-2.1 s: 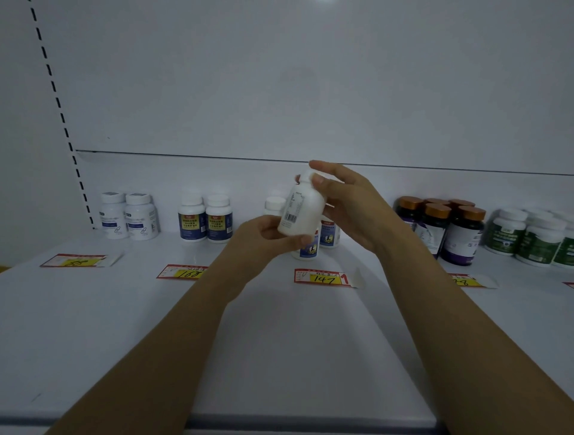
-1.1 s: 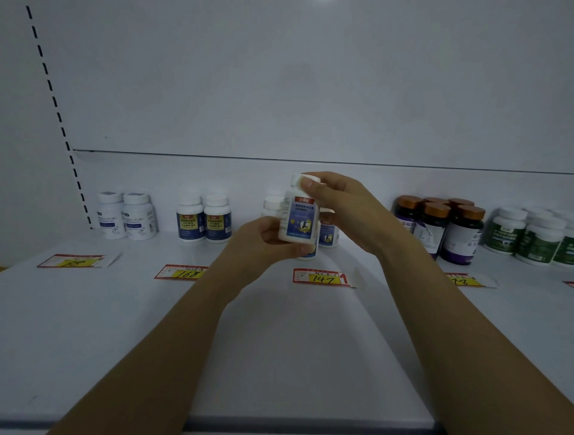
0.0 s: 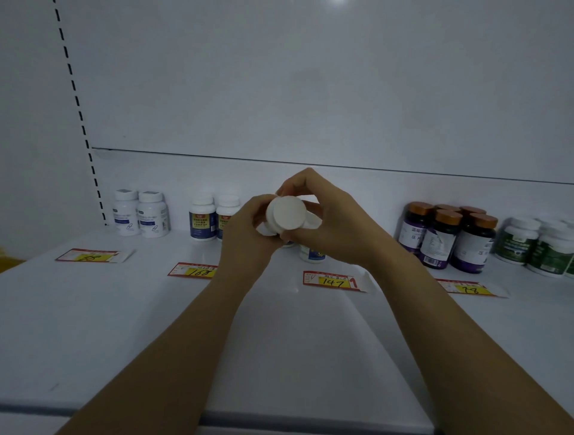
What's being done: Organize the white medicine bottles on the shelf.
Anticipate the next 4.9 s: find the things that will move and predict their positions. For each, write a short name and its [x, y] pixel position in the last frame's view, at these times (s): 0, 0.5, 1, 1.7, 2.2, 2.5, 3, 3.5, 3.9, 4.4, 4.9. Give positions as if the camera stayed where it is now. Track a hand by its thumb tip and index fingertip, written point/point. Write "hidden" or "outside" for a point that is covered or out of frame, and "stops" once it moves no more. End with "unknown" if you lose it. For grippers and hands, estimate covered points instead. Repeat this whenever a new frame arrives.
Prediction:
white medicine bottle with blue label: [286, 214] [317, 225] [318, 239] [343, 203] [342, 232] [339, 237] [338, 247] stops
white medicine bottle with blue label: [289, 213] [289, 213] [289, 213] [289, 213] [289, 213] [289, 213] [273, 214] [265, 214] [275, 185] [306, 222] [309, 223]
left hand: [293, 231]/[279, 197] [322, 223]/[321, 228] [319, 223]/[325, 253] [335, 276]/[300, 236] [329, 294]/[292, 252] [330, 294]/[291, 251] [329, 291]/[291, 247] [330, 288]/[293, 246] [330, 257]/[303, 232] [325, 258]/[321, 241] [327, 257]/[321, 240]
right hand: [278, 228]/[281, 194] [311, 181]/[305, 207] [311, 206]/[305, 222] [342, 188]/[349, 180] [338, 217]/[349, 209] [335, 226]/[345, 216] [280, 184]/[280, 182] [271, 194]/[275, 190] [283, 158]/[300, 154] [317, 187]/[303, 192] [318, 184]/[306, 190]

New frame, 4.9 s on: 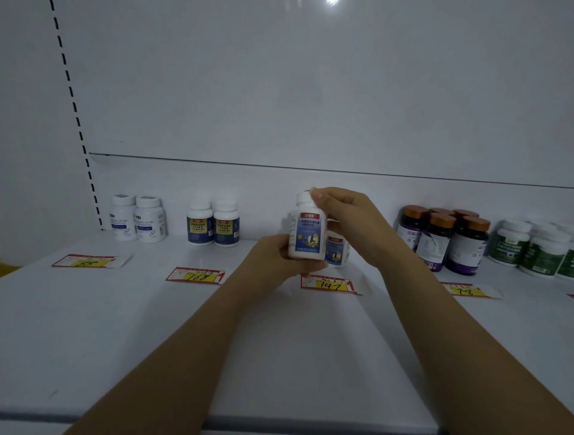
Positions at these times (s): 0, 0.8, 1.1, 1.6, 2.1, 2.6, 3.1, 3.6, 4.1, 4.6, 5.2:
white medicine bottle with blue label: [308, 227] [311, 223] [313, 223] [319, 221] [317, 225] [313, 227] [285, 221] [318, 227] [316, 240] [308, 235] [283, 196]
left hand: [324, 260]/[318, 243] [325, 258]/[322, 234] [324, 257]/[316, 236] [325, 257]/[322, 239] [325, 256]/[319, 235] [319, 257]/[310, 233] [285, 238]/[274, 200] [315, 232]/[314, 233] [308, 226]/[318, 240] [307, 264]/[301, 240] [309, 277]/[285, 249]
right hand: [315, 188]/[303, 194] [316, 187]/[312, 190] [316, 191]/[314, 186] [323, 190]/[315, 189] [323, 194]/[313, 185] [313, 200]/[307, 197] [282, 240]/[287, 200] [316, 192]/[307, 209] [312, 205]/[306, 223] [308, 209]/[308, 196] [295, 172]/[289, 157]

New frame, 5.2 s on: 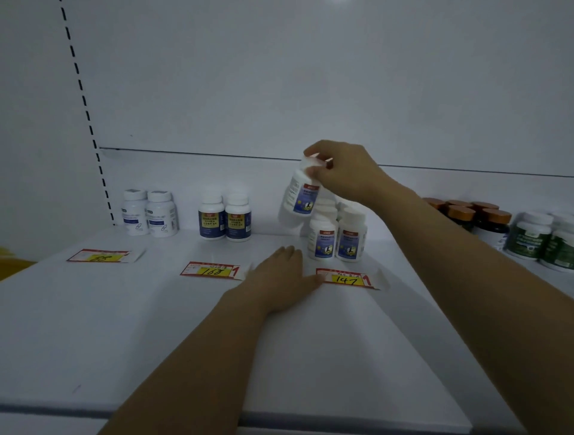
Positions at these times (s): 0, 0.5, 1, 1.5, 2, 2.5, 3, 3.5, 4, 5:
white medicine bottle with blue label: [304, 188] [291, 222] [296, 213] stops
white medicine bottle with blue label: [325, 209] [322, 207] [320, 206] [326, 190] [327, 173] [319, 219] [325, 225] [332, 224] [330, 220] [332, 219]
left hand: [325, 271]/[299, 243] [312, 268]/[299, 247] [312, 270]/[299, 248] [313, 269]/[308, 243] [318, 259]/[308, 241] [337, 251]/[324, 229] [340, 259]/[328, 234] [347, 261]/[339, 234] [344, 256]/[331, 226] [347, 254]/[337, 227]
right hand: [311, 164]/[304, 149] [295, 204]/[291, 193] [315, 199]/[321, 199] [320, 164]/[323, 162] [327, 132]/[326, 132] [322, 184]/[313, 187] [330, 188]/[321, 189] [338, 187]/[325, 187] [332, 188]/[328, 186] [340, 189]/[331, 183]

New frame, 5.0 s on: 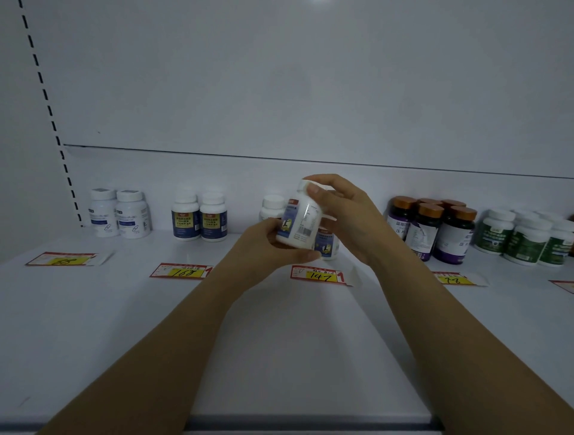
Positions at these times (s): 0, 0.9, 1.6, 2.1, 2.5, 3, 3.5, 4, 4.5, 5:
white medicine bottle with blue label: [300, 217] [282, 208] [296, 216] [295, 240] [291, 225] [303, 188] [297, 191] [295, 209] stops
white medicine bottle with blue label: hidden hidden hidden hidden hidden hidden [323, 204] [325, 205] [326, 205] [318, 170]
left hand: [317, 252]/[308, 225] [288, 241]/[276, 205] [303, 222]/[306, 217] [301, 224]/[307, 235] [303, 252]/[295, 221] [301, 262]/[295, 223] [313, 279]/[275, 243] [313, 285]/[276, 245] [313, 286]/[276, 245] [317, 255]/[297, 224]
right hand: [311, 187]/[302, 181] [278, 224]/[278, 187] [295, 185]/[295, 183] [290, 201]/[291, 220] [293, 210]/[294, 190] [303, 157]/[301, 152] [295, 170]/[296, 164] [298, 194]/[302, 195] [318, 205]/[326, 202] [310, 129]/[319, 138]

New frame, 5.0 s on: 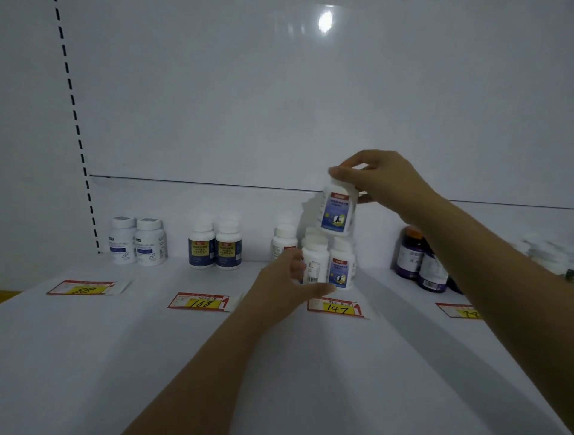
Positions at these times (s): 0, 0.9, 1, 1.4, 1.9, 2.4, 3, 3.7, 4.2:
white medicine bottle with blue label: [338, 205] [326, 255] [330, 256] [323, 258] [328, 254] [327, 249] [324, 254] [297, 243] [318, 272]
left hand: [335, 287]/[314, 255] [335, 294]/[326, 270] [336, 295]/[329, 273] [338, 293]/[321, 266] [339, 290]/[323, 261] [335, 284]/[328, 259] [330, 289]/[324, 262] [302, 263]/[291, 225] [325, 250]/[331, 282]
right hand: [329, 167]/[337, 173] [325, 219]/[328, 221] [329, 221]/[331, 222] [327, 222]/[329, 225] [334, 224]/[328, 216] [339, 224]/[328, 212] [331, 232]/[321, 235] [295, 259]/[298, 222] [318, 235]/[308, 256]

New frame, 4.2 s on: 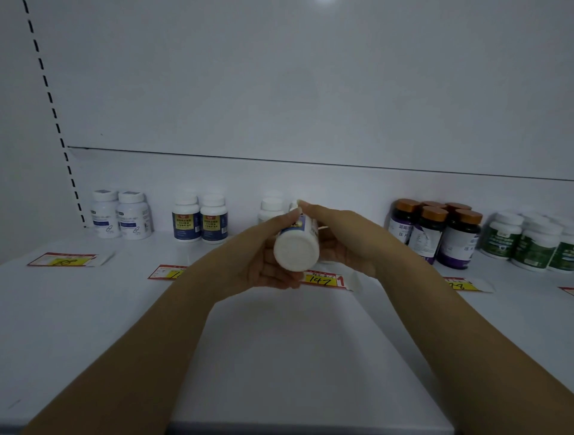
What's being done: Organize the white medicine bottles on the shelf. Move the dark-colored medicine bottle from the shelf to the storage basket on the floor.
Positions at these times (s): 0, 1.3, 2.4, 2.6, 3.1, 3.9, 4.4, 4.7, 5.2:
white medicine bottle with blue label: [297, 242] [333, 187] [324, 210] stops
dark medicine bottle with orange cap: [428, 234] [428, 234] [428, 234] [428, 234] [432, 237] [445, 226] [453, 229] [456, 225] [495, 225]
left hand: [302, 218]/[311, 252] [320, 305]/[280, 251] [350, 295]/[303, 241] [431, 273]/[358, 235] [419, 278]/[389, 255] [462, 262]/[434, 244] [473, 257]/[461, 256] [471, 255]/[445, 236] [441, 265]/[402, 256]
right hand: [297, 204]/[288, 227] [333, 173]/[330, 159] [422, 175]/[411, 176] [461, 181]/[445, 181] [430, 213]/[422, 204] [452, 186]/[441, 191] [456, 186]/[438, 197] [461, 190]/[446, 184] [475, 199]/[471, 188]

